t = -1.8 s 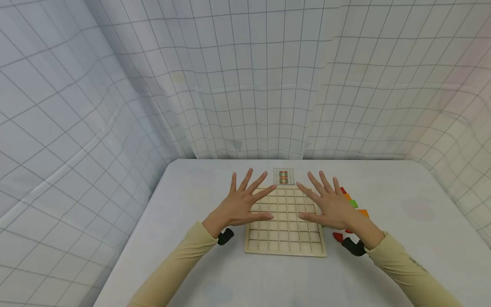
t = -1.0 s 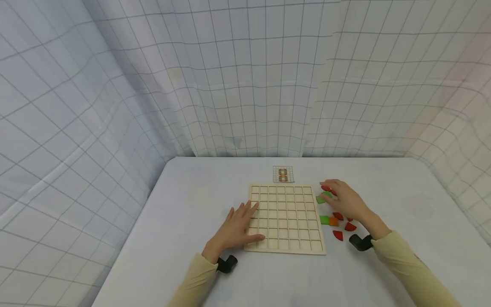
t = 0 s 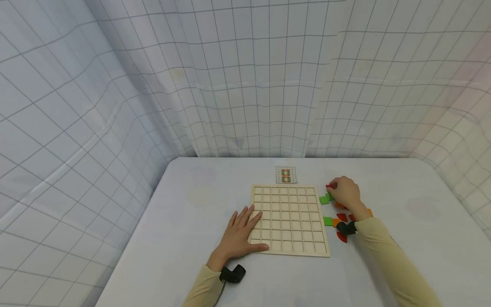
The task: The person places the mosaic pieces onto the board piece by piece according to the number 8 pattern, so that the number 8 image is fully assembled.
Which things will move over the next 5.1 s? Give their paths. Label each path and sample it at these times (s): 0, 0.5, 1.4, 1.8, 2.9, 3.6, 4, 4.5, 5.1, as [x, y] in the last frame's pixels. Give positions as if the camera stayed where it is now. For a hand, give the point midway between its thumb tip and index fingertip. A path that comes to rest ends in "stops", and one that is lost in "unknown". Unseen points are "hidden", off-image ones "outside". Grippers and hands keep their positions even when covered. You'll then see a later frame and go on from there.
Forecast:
red quarter-circle tile: [330, 186] [329, 185] [305, 181] [279, 195] [276, 198] stops
right hand: [321, 188] [321, 186] [294, 183] [273, 192] [269, 196] [307, 197] [331, 204] stops

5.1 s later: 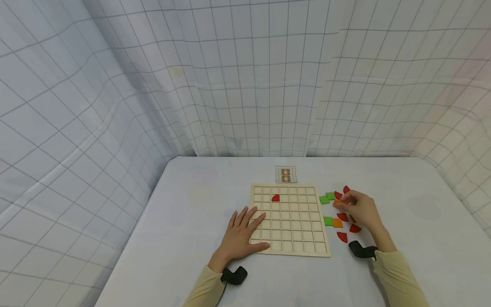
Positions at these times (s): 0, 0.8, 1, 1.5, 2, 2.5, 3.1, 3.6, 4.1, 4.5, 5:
orange square tile: [338, 202] [288, 197] stops
red quarter-circle tile: [338, 195] [338, 195] [338, 195] [338, 195] [338, 195] [338, 195] [338, 195] [341, 196] [338, 193] [307, 195] [292, 195]
right hand: [331, 204] [282, 197] [277, 196] [275, 196] [281, 195] [318, 189] [329, 197] [330, 197] [326, 195] [300, 194] [286, 195]

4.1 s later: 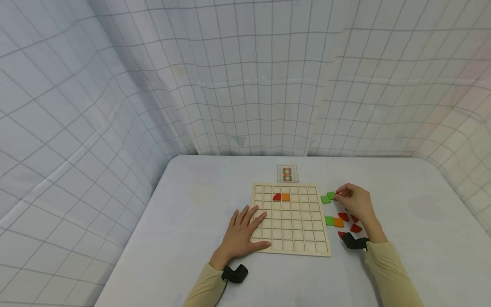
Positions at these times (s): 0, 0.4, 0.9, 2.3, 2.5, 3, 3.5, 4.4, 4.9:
red quarter-circle tile: [339, 193] [309, 195] [294, 195] stops
green square tile: [325, 200] [325, 200] [325, 200] [325, 200] [325, 200] [327, 198] [319, 192] [276, 204] [277, 205]
right hand: [328, 195] [301, 193] [287, 195] [302, 195] [313, 197] [319, 199] [311, 195] [270, 203] [271, 205]

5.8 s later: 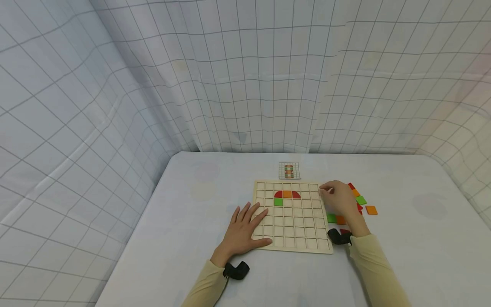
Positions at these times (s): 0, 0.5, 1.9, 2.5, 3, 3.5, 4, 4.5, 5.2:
green square tile: [336, 192] [336, 191] [323, 196] [300, 201] stops
right hand: [312, 190] [325, 190] [315, 196] [293, 199] [290, 200] [289, 202] [302, 201] [328, 204] [337, 215]

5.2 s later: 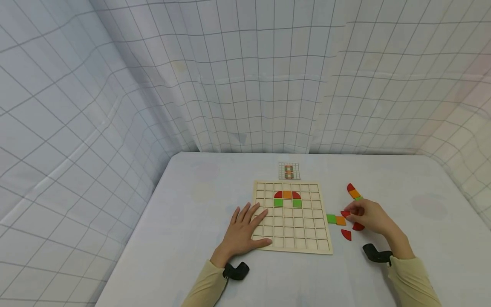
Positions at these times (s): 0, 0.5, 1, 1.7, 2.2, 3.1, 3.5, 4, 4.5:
red quarter-circle tile: [345, 213] [344, 208] [310, 205] [279, 208] stops
right hand: [337, 215] [335, 210] [301, 208] [271, 211] [272, 211] [279, 210] [299, 206] [324, 214] [330, 221]

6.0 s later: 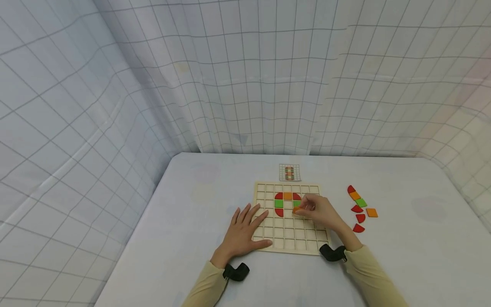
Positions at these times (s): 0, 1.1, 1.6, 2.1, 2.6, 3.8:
red quarter-circle tile: [347, 236] [347, 236] [347, 236] [347, 236] [346, 234] [322, 218]
right hand: [291, 211] [281, 213] [295, 211] [324, 221] [335, 235] [311, 218]

